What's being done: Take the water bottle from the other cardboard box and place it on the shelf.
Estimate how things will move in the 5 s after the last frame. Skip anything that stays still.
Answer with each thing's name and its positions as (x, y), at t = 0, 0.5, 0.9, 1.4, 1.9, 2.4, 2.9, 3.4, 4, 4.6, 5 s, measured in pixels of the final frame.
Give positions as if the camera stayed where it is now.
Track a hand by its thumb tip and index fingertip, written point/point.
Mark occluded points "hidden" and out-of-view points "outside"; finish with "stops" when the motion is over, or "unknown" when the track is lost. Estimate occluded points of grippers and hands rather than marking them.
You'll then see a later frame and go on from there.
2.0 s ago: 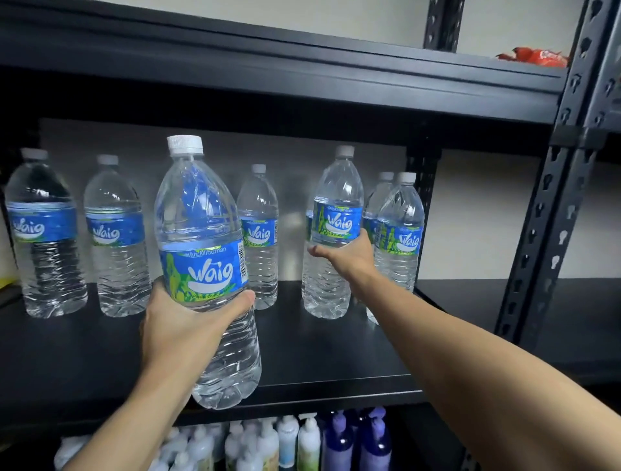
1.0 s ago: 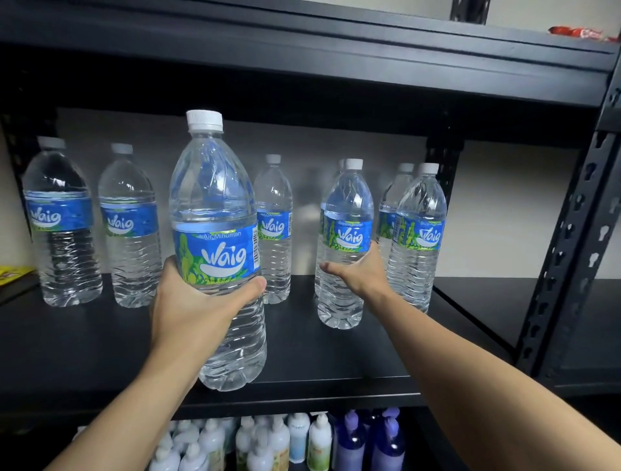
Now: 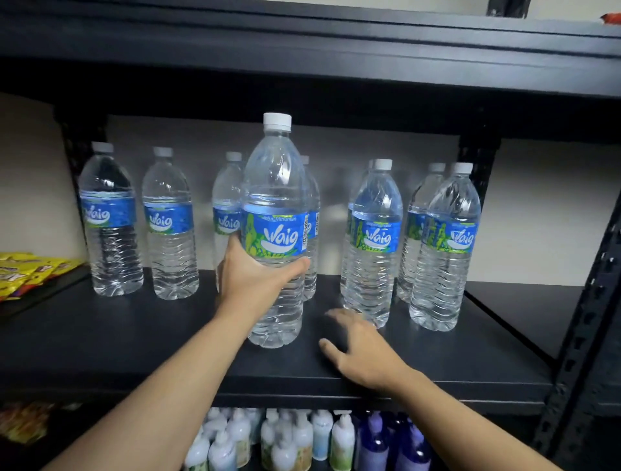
clear water bottle with blue label: (276, 235) (297, 229) (297, 241) (298, 241) (297, 240) (295, 240) (294, 240) (295, 241) (262, 261) stops
left hand: (312, 261)/(264, 233) (324, 252)/(288, 232) (322, 261)/(288, 243) (319, 303)/(281, 285) (317, 300)/(282, 277) (315, 300)/(284, 278) (315, 298)/(278, 273) (317, 300)/(279, 277) outside unknown
right hand: (322, 341)/(326, 311) (315, 343)/(326, 319) (315, 345)/(327, 321) (316, 343)/(330, 319) (319, 340)/(330, 319) (321, 338)/(331, 317) (320, 338)/(331, 318) (320, 337)/(330, 318) (141, 452)/(151, 404) unknown

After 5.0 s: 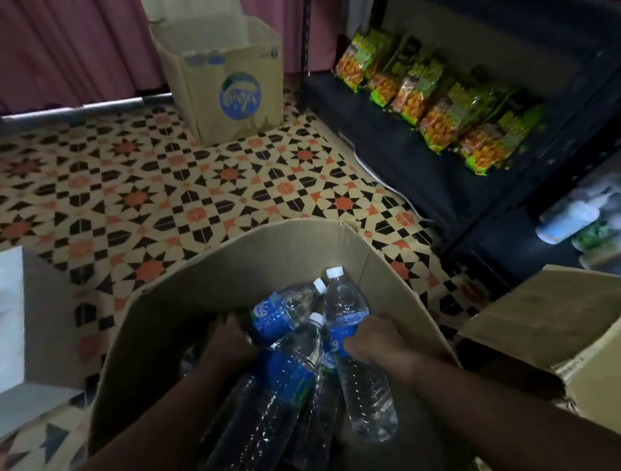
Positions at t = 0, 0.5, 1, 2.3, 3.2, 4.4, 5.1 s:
clear water bottle with blue label: (264, 325) (259, 333) (258, 337) (270, 308) hidden hidden hidden
left hand: (270, 345)/(240, 318) (269, 360)/(240, 329) (257, 365)/(241, 333) (302, 335)/(257, 312) unknown
right hand: (353, 338)/(361, 344) (326, 353)/(372, 318) (324, 357)/(367, 324) (325, 370)/(349, 317) unknown

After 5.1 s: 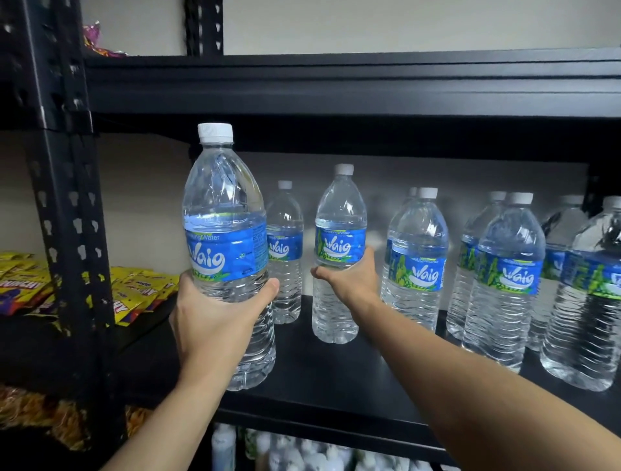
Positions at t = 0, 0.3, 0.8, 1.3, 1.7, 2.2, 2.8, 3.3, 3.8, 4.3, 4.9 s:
clear water bottle with blue label: (339, 255) (335, 260) (343, 270) stops
clear water bottle with blue label: (228, 259) (236, 252) (244, 254) (250, 250) (253, 254) (261, 251) (269, 247) (267, 263) stops
left hand: (276, 280)/(222, 271) (282, 277)/(229, 268) (287, 279)/(235, 267) (292, 273)/(240, 262) (294, 277)/(242, 267) (300, 273)/(250, 259) (301, 261)/(253, 253) (302, 279)/(246, 268) (291, 317)/(245, 288) (293, 325)/(258, 297) (295, 322)/(259, 298)
right hand: (313, 271)/(348, 249) (307, 275)/(343, 253) (315, 286)/(352, 266) (315, 292)/(349, 266) (311, 293)/(344, 267) (323, 355)/(343, 341) (323, 372)/(345, 350) (323, 372)/(343, 348) (325, 372)/(343, 367) (327, 369)/(354, 344) (331, 367)/(353, 347)

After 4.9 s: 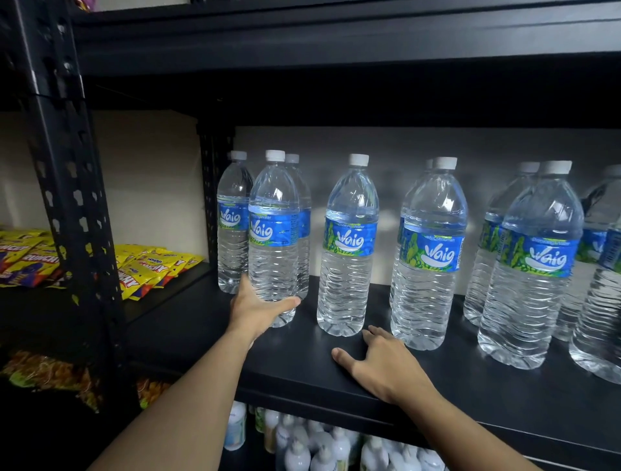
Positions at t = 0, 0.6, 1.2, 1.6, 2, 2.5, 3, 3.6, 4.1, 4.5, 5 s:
left hand: (300, 301)/(264, 276) (253, 347)/(234, 318) unknown
right hand: (334, 347)/(360, 328) (345, 344)/(364, 361) outside unknown

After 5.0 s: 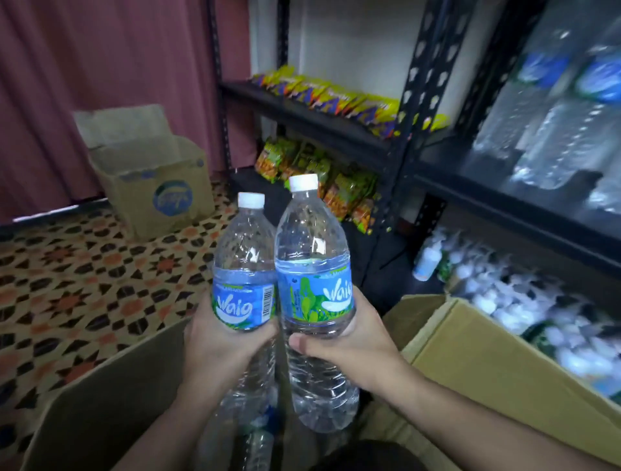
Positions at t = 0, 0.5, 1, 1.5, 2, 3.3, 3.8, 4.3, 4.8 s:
clear water bottle with blue label: (316, 303) outside outside outside outside outside hidden hidden outside
clear water bottle with blue label: (244, 306) (529, 124) (575, 29) (539, 48) (535, 74) stops
left hand: (283, 325)/(244, 295) (543, 173)/(487, 127) (595, 62)/(537, 36) (562, 64)/(512, 51) (556, 89)/(515, 74) outside outside outside outside
right hand: (294, 350)/(316, 298) (556, 208)/(596, 176) outside outside outside outside unknown

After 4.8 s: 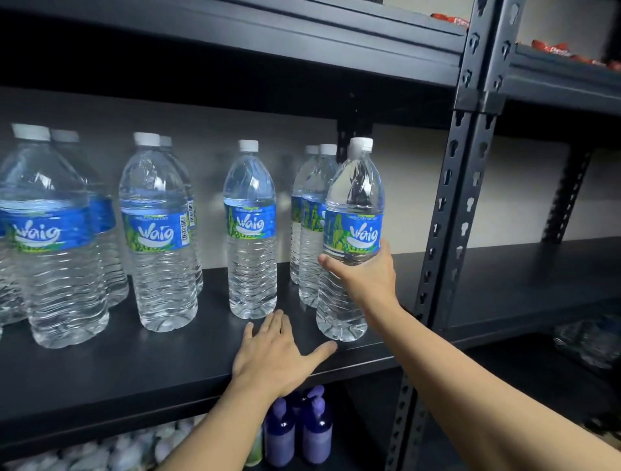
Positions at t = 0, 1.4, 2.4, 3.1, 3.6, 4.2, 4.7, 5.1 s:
left hand: (334, 343)/(282, 308) (332, 344)/(282, 308) (156, 397)/(162, 373) unknown
right hand: (318, 257)/(358, 239) (314, 262)/(357, 237) (257, 350)/(276, 310) unknown

